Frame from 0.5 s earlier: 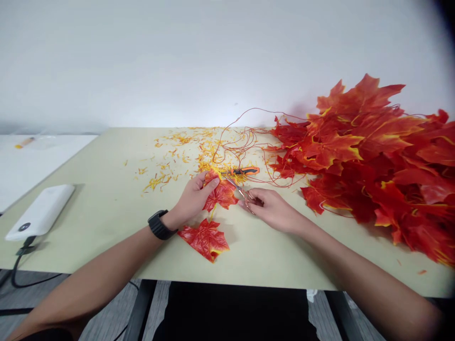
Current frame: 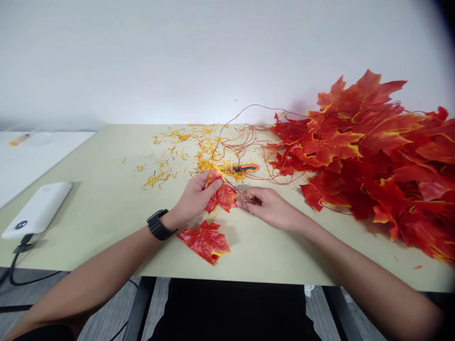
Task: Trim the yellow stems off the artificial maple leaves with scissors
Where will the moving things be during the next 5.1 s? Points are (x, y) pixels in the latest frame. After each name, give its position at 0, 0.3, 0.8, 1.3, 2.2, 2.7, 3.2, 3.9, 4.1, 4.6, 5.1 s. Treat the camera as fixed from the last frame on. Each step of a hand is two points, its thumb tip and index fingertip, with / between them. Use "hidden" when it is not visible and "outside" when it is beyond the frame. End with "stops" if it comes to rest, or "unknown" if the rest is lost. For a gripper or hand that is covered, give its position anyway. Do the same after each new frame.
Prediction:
right hand: (238, 203)/(255, 208) (238, 201)/(254, 209) (236, 203)/(252, 209) (236, 204)/(253, 209) (235, 203)/(252, 210) (234, 203)/(253, 209) (237, 204)/(256, 207) (237, 203)/(253, 209) (236, 203)/(252, 209) (238, 203)/(246, 212) (233, 203)/(245, 214)

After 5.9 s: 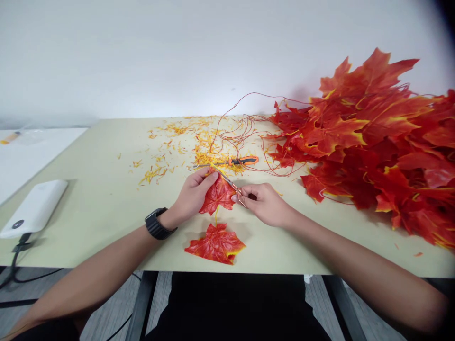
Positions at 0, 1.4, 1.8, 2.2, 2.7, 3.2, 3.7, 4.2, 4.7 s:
small metal scissors: (237, 189) (236, 191) (236, 191) (237, 192) (248, 179) (258, 168) (259, 166) (254, 169) (252, 173)
red two-leaf maple sprig: (217, 217) (216, 221) (216, 223) (217, 223) (221, 217) (231, 216) (231, 212) (221, 210) (215, 199)
left hand: (223, 173)/(215, 183) (224, 174)/(217, 185) (225, 174)/(218, 187) (225, 174)/(218, 188) (224, 171)/(216, 182) (230, 180)/(221, 178) (228, 180)/(222, 186) (225, 175)/(217, 179) (223, 173)/(219, 176)
right hand: (233, 197)/(249, 206) (230, 197)/(250, 207) (227, 198)/(249, 206) (230, 197)/(251, 206) (237, 182)/(251, 195) (241, 177)/(252, 191) (242, 177)/(252, 190) (237, 180)/(250, 194) unknown

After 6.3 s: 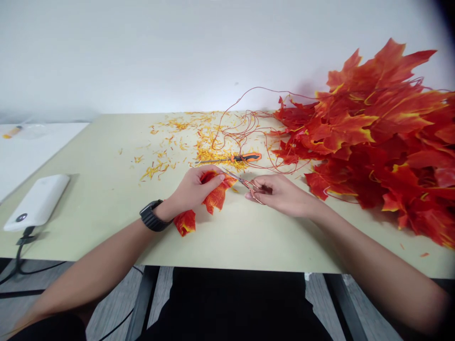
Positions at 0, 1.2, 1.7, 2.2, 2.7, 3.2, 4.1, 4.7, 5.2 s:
small metal scissors: (247, 185) (247, 186) (254, 174) (241, 182) stops
left hand: (226, 175)/(226, 181) (227, 176)/(224, 183) (227, 176)/(219, 181) (227, 173)/(216, 184) (225, 175)/(218, 182) (225, 175)/(220, 182) (223, 175)/(214, 175) (223, 176)/(218, 171) (223, 175)/(218, 173)
right hand: (243, 196)/(265, 198) (246, 194)/(262, 201) (244, 186)/(269, 191) (237, 193)/(260, 197) (239, 195)/(260, 198) (240, 194)/(257, 199) (241, 194)/(259, 198) stops

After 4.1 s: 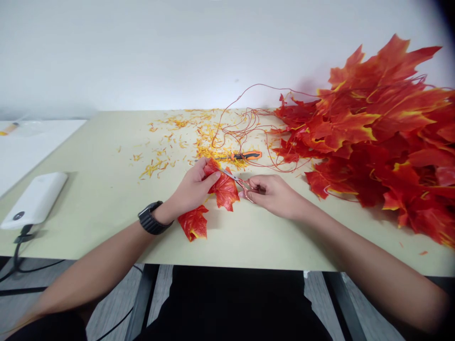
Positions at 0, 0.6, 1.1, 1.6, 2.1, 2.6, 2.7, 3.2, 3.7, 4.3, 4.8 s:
left hand: (223, 174)/(214, 173) (223, 174)/(218, 170) (223, 173)/(218, 171) (225, 173)/(220, 169) (225, 174)/(217, 171) (227, 175)/(217, 176) (227, 176)/(218, 181) (228, 177)/(223, 186) (227, 179)/(217, 190) (227, 180)/(218, 190) (231, 185)/(225, 192)
right hand: (242, 192)/(259, 196) (242, 192)/(259, 197) (244, 192)/(261, 197) (244, 191)/(261, 197) (239, 195)/(262, 197) (241, 195)/(261, 197) (242, 195)/(261, 197) (243, 195)/(262, 196) (243, 196)/(264, 196) (250, 195)/(269, 191) (251, 198)/(271, 191)

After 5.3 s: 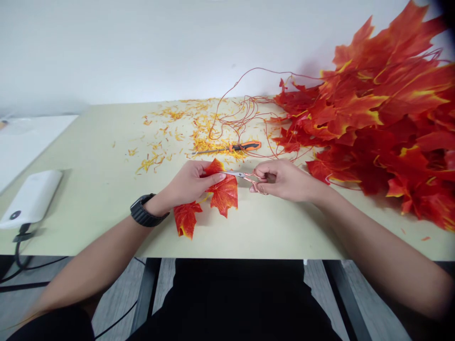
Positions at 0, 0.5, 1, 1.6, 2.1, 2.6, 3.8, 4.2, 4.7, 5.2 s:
small metal scissors: (247, 177) (247, 177) (246, 177) (244, 176) (240, 175) stops
left hand: (229, 176)/(223, 185) (229, 176)/(223, 184) (230, 175)/(224, 183) (229, 170)/(225, 179) (229, 167)/(227, 175) (227, 164)/(218, 168) (225, 160)/(216, 169) (220, 155)/(215, 168) (224, 157)/(217, 171) (225, 158)/(218, 171)
right hand: (252, 189)/(271, 185) (252, 189)/(269, 188) (253, 189)/(267, 189) (246, 188)/(265, 187) (238, 188)/(262, 186) (237, 186)/(259, 188) (233, 185)/(253, 191) (231, 184)/(253, 190) stops

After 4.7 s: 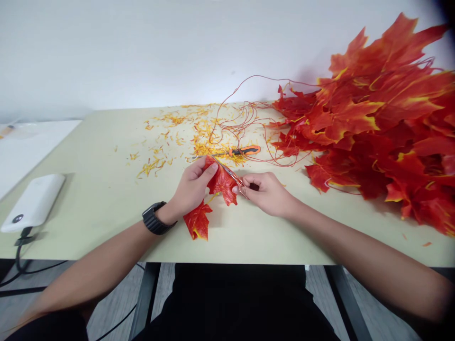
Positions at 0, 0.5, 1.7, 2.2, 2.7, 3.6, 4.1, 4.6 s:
small metal scissors: (237, 180) (237, 177) (251, 166) (243, 171) (247, 161) (239, 172) (238, 175) (237, 176)
red two-leaf maple sprig: (210, 196) (211, 197) (239, 210) (238, 218) (237, 206) (233, 204) (231, 206) (231, 207)
left hand: (223, 162)/(217, 175) (224, 163)/(217, 176) (235, 182)/(228, 178) (239, 184)/(235, 178) (228, 176)/(224, 175) (223, 164)/(220, 175) stops
right hand: (230, 188)/(252, 196) (230, 186)/(254, 193) (241, 175)/(262, 181) (235, 180)/(255, 185) (238, 172)/(256, 183) (237, 184)/(259, 186) (236, 188)/(259, 188) (236, 187)/(257, 191)

